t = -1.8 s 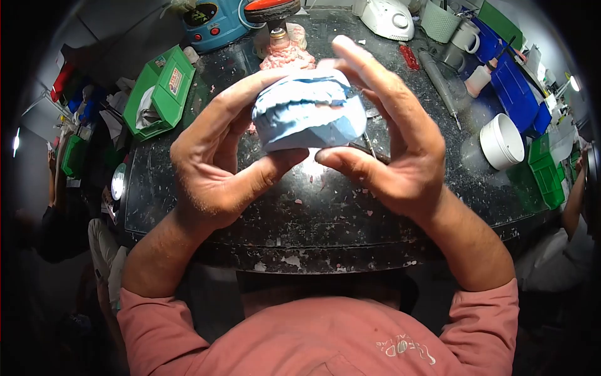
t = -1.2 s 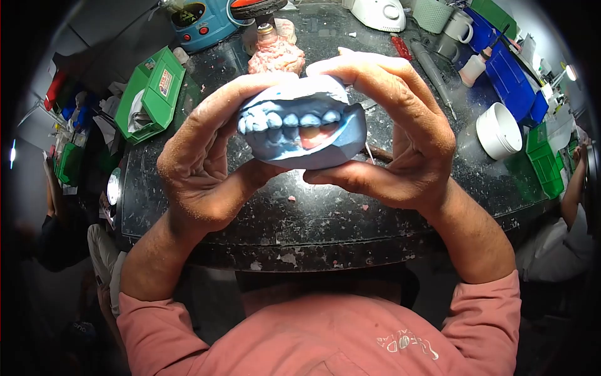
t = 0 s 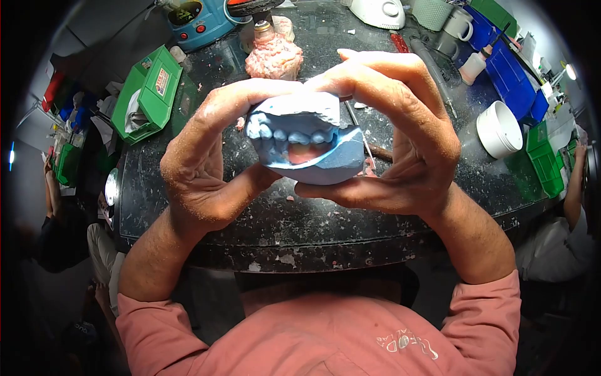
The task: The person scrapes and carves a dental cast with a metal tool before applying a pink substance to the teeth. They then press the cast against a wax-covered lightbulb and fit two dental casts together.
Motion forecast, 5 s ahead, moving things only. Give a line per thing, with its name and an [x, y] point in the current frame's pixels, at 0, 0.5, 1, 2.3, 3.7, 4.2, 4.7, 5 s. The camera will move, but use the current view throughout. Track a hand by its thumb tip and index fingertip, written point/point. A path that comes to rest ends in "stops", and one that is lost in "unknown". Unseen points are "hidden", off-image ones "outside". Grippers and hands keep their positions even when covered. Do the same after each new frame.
blue upper dental cast: [295, 118] [293, 122] [292, 119] [294, 117] [311, 134] [302, 124] stops
flat-handled steel scalpel: [390, 89] [390, 89] [390, 89] [390, 89] [417, 44] [375, 141] [359, 152] [361, 153]
left hand: [282, 175]/[268, 85] [284, 183]/[269, 89] [280, 181]/[263, 91] [278, 160]/[265, 86] [293, 170]/[296, 110] [282, 169]/[284, 103] stops
right hand: [317, 182]/[328, 74] [313, 192]/[321, 79] [314, 183]/[322, 78] [315, 178]/[325, 75] [424, 49]/[412, 41] [379, 165]/[367, 131] [383, 188]/[362, 149] [386, 189]/[365, 146]

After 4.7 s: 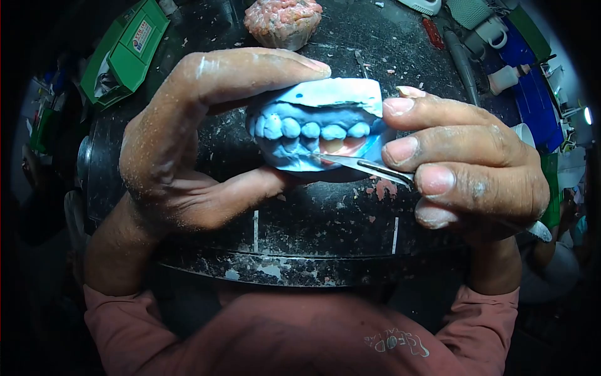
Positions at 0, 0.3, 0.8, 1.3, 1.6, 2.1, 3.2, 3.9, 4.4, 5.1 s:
blue lower dental cast with pink wax: [317, 156] [318, 160] [318, 161] [317, 165] [317, 168] [320, 143] [259, 56] [252, 53] [254, 53] [257, 56]
blue upper dental cast: [317, 106] [320, 111] [319, 112] [322, 115] [322, 118] [308, 93] [226, 30] [223, 29] [226, 28] [228, 27]
flat-handled steel scalpel: [404, 176] [405, 177] [408, 177] [413, 178] [417, 180] [509, 65] [423, 49] stops
thin double-ended metal wax carver: [362, 70] [362, 70] [362, 70] [362, 70] [362, 70] [362, 70] hidden hidden outside outside
left hand: [277, 170]/[294, 66] [275, 168]/[297, 70] [280, 170]/[297, 71] [291, 181]/[301, 72] [297, 175]/[306, 72] [277, 157]/[287, 59] [252, 104]/outside [250, 100]/outside [250, 98]/[236, 1] [241, 98]/outside
right hand: [426, 234]/[419, 180] [426, 235]/[423, 175] [423, 235]/[439, 176] [429, 220]/[427, 171] [439, 217]/[435, 175] [545, 78]/[509, 32] unknown

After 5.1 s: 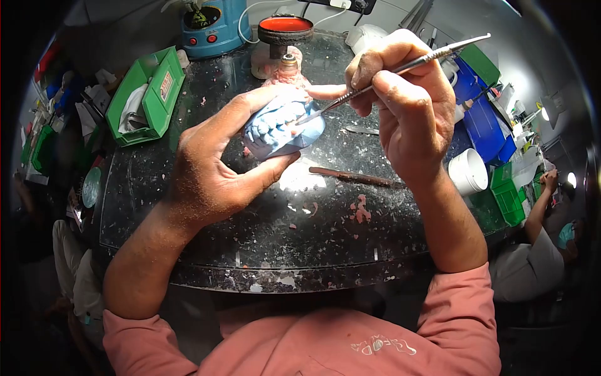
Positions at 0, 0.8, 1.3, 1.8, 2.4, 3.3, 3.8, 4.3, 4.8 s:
blue lower dental cast with pink wax: [292, 134] hidden hidden [297, 136] [286, 126] [284, 125] [269, 105] stops
blue upper dental cast: [275, 113] hidden hidden [277, 115] [266, 108] [265, 107] [245, 89] stops
thin double-ended metal wax carver: [387, 75] [393, 83] [396, 84] [399, 14] [375, 16] [372, 37] [371, 60] [378, 66] [379, 63]
right hand: [387, 78]/[363, 70] [386, 90]/[361, 77] [401, 83]/[376, 70] [377, 12]/[368, 9] [366, 13]/[356, 11] [375, 35]/[356, 28] [384, 58]/[363, 41] [380, 66]/[361, 52] [398, 64]/[372, 44]

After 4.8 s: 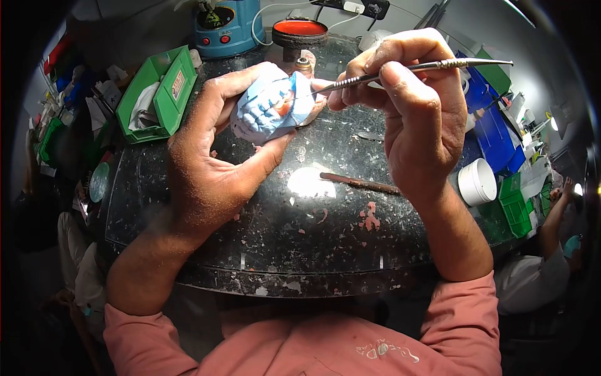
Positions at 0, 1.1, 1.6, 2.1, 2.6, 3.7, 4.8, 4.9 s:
blue lower dental cast with pink wax: [285, 113] [284, 114] [285, 114] [286, 114] [286, 115] hidden [291, 138] [291, 139]
blue upper dental cast: [262, 94] [261, 95] [262, 95] [263, 95] [263, 95] hidden [282, 115] [282, 116]
thin double-ended metal wax carver: [396, 71] [391, 75] [391, 76] [389, 78] [397, 77] [400, 75] [398, 153] [396, 156]
right hand: [416, 74]/[390, 52] [407, 77]/[382, 56] [407, 73]/[379, 54] [414, 82]/[387, 60] [433, 59]/[402, 45] [393, 72]/[380, 60] [394, 148]/[406, 150] [397, 139]/[404, 134]

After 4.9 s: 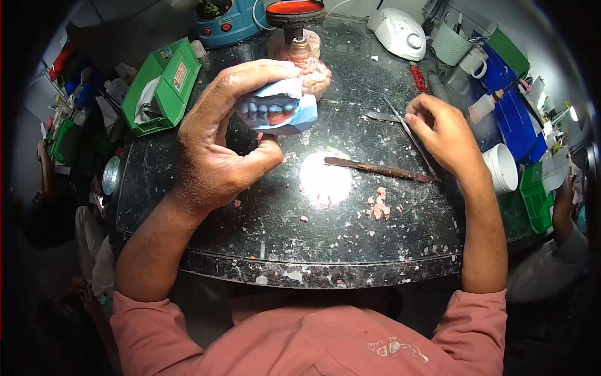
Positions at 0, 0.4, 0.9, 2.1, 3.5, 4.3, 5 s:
blue lower dental cast with pink wax: [283, 120] [285, 125] [289, 126] [287, 125] [265, 145] [261, 137] [277, 150]
blue upper dental cast: [271, 97] [275, 101] [276, 101] [276, 101] [268, 102] [274, 96] [287, 113]
flat-handled steel scalpel: [388, 118] [399, 117] [405, 115] [431, 74] [461, 72] [466, 74] [414, 182]
left hand: [263, 137]/[281, 71] [264, 139]/[284, 73] [265, 142]/[286, 76] [262, 137]/[285, 75] [291, 147]/[230, 78] [286, 136]/[238, 74] [294, 154]/[247, 90]
right hand: [409, 120]/[417, 115] [413, 115]/[413, 110] [413, 121]/[412, 116] [433, 85]/[432, 81] [455, 80]/[459, 67] [460, 82]/[460, 68] [518, 214]/[484, 187]

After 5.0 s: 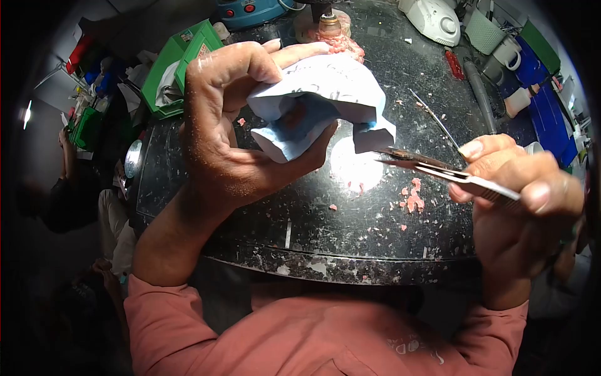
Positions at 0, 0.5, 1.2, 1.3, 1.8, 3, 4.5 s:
blue lower dental cast with pink wax: [305, 132] [326, 116] [336, 128] [334, 127] [342, 147] [325, 131] [322, 144]
blue upper dental cast: [317, 89] [331, 90] [317, 107] [317, 106] [316, 131] hidden hidden
flat-handled steel scalpel: [465, 179] [474, 158] [433, 128] [413, 134] hidden [408, 128] [408, 128]
thin double-ended metal wax carver: [441, 126] [441, 126] [441, 126] [441, 126] [441, 126] [441, 126] [473, 120]
left hand: [325, 137]/[270, 63] [326, 128]/[307, 65] [301, 145]/[345, 78] [301, 143]/[346, 78] [342, 156]/[338, 108] [358, 130]/[346, 100] [349, 173]/[361, 109]
right hand: [566, 230]/[537, 193] [478, 173]/[502, 170] [433, 113]/[430, 95] [428, 120]/[423, 101] [388, 150]/[367, 131] [439, 158]/[446, 144] [481, 126]/[482, 128]

